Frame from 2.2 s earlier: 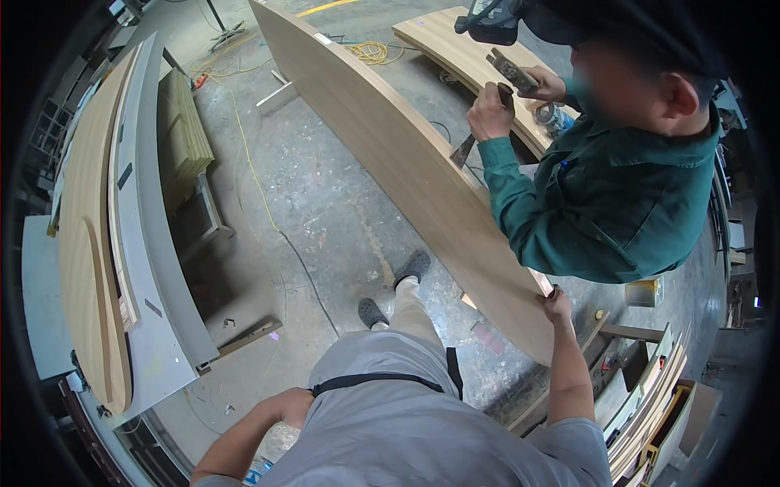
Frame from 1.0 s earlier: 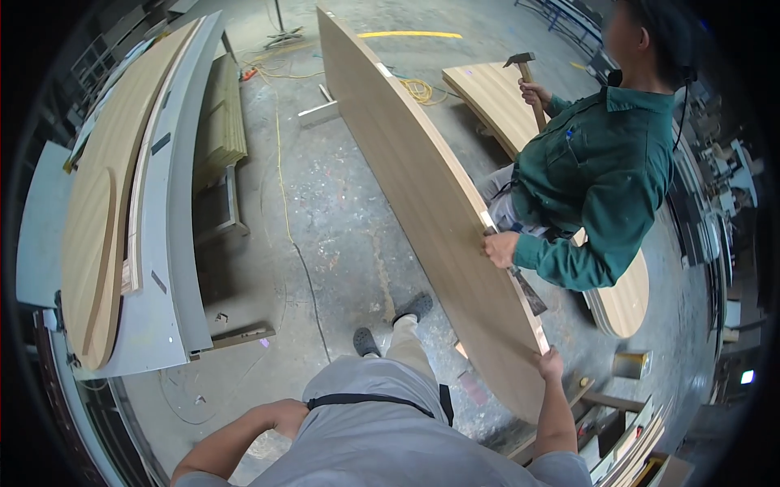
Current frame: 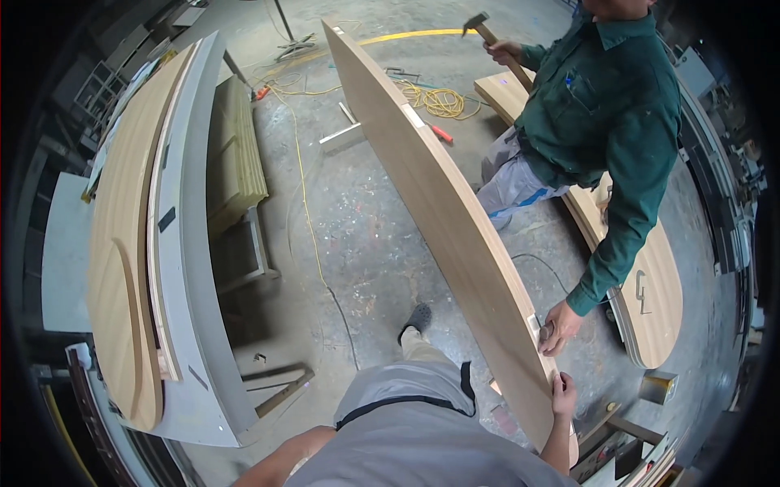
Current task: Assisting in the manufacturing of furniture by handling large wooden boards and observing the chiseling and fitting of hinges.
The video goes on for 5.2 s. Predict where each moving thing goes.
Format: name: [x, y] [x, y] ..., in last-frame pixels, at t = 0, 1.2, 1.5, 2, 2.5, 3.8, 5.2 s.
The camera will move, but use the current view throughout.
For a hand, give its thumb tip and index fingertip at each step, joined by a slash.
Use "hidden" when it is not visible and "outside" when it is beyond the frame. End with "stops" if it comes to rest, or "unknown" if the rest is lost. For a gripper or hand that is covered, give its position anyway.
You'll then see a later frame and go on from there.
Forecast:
large wooden door panel: [436, 213] [406, 163] [399, 165] [401, 164] stops
left hand: [347, 446]/[347, 442] [258, 297]/[265, 297] [249, 292]/[255, 293] [249, 278]/[252, 284] [249, 270]/[255, 273] [250, 259]/[256, 261] [253, 248]/[260, 252]
right hand: [559, 377]/[563, 374] [475, 246]/[500, 230] [467, 256]/[486, 252] [463, 246]/[483, 236] [463, 243]/[479, 238] [459, 233]/[474, 232] [458, 228]/[472, 226]

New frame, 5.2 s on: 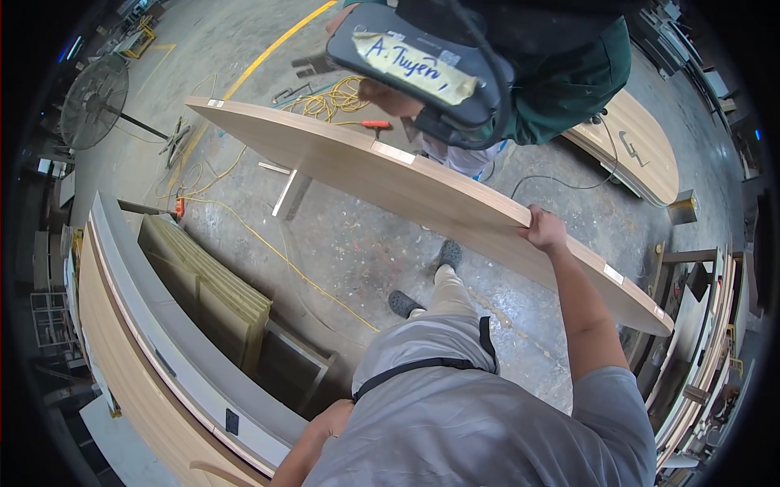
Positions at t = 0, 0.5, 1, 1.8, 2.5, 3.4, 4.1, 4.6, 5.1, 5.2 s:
large wooden door panel: [397, 186] [396, 186] [410, 197] [421, 198] [433, 200] [405, 190] [388, 182] stops
left hand: [363, 427]/[365, 417] [361, 423]/[363, 414] [358, 423]/[361, 411] [355, 419]/[358, 408] [352, 414]/[355, 404] [350, 409]/[354, 400] [352, 406]/[352, 399] stops
right hand: [522, 232]/[532, 219] [519, 229]/[527, 213] [517, 225]/[525, 212] [514, 223]/[522, 211] [511, 221]/[518, 208] [508, 220]/[516, 206] stops

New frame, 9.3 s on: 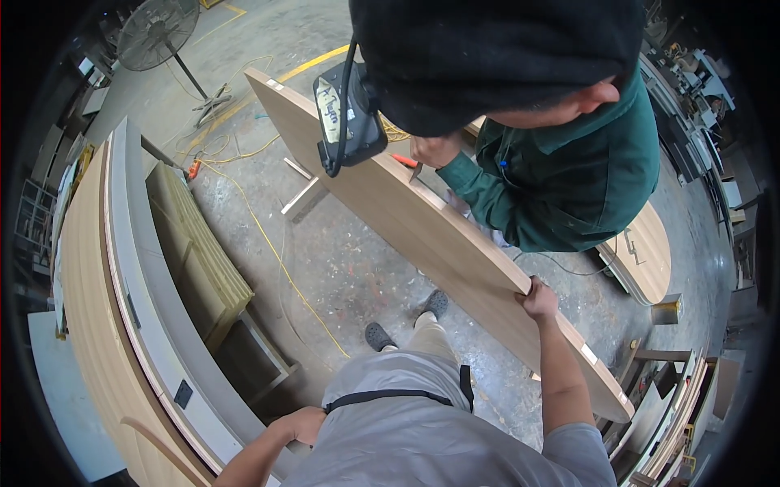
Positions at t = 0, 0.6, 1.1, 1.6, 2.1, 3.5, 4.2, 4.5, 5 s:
large wooden door panel: [417, 226] [418, 232] [399, 217] [398, 220] [406, 222] [334, 164] [336, 150] [320, 150] [323, 152]
left hand: [329, 442]/[329, 432] [330, 443]/[329, 434] [330, 449]/[329, 441] [359, 461]/[359, 450] [382, 477]/[385, 464] [244, 377]/[248, 382] [182, 288]/[188, 289] [174, 277]/[179, 276] [180, 271]/[187, 270]
right hand: [518, 296]/[530, 287] [519, 291]/[531, 283] [518, 289]/[531, 280] [515, 294]/[529, 284] [515, 297]/[530, 274] [356, 155]/[365, 143] [357, 154]/[365, 136] [345, 144]/[356, 124] [348, 145]/[356, 125]

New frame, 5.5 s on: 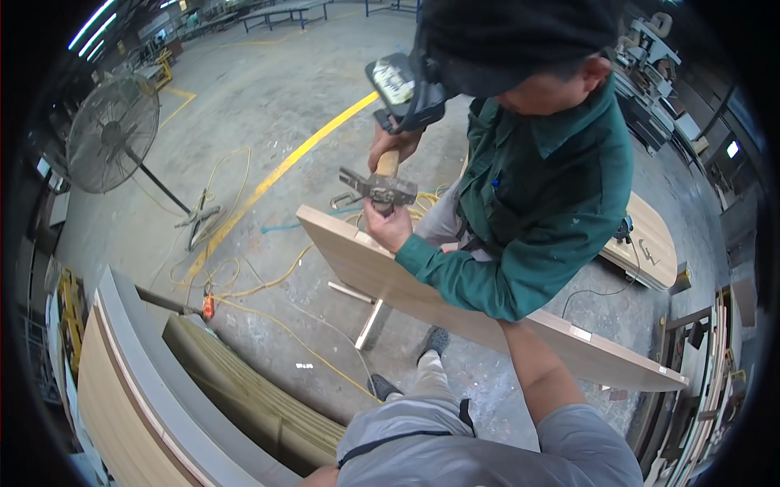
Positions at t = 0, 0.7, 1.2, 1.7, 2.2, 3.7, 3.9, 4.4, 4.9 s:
large wooden door panel: [457, 317] [465, 313] [447, 309] [445, 308] [443, 304] [445, 301] [444, 301] [444, 314] [445, 321]
left hand: [337, 480]/[339, 478] [310, 448]/[310, 447] outside/[351, 486] outside outside/[357, 485] outside/[351, 482] outside/[350, 481] outside outside
right hand: [474, 295]/[481, 274] [480, 309]/[490, 300] [479, 302]/[489, 289] [481, 301]/[490, 285] [480, 302]/[488, 281] [478, 292]/[486, 271] [478, 295]/[487, 272] [480, 310]/[492, 297] [483, 315]/[496, 302]

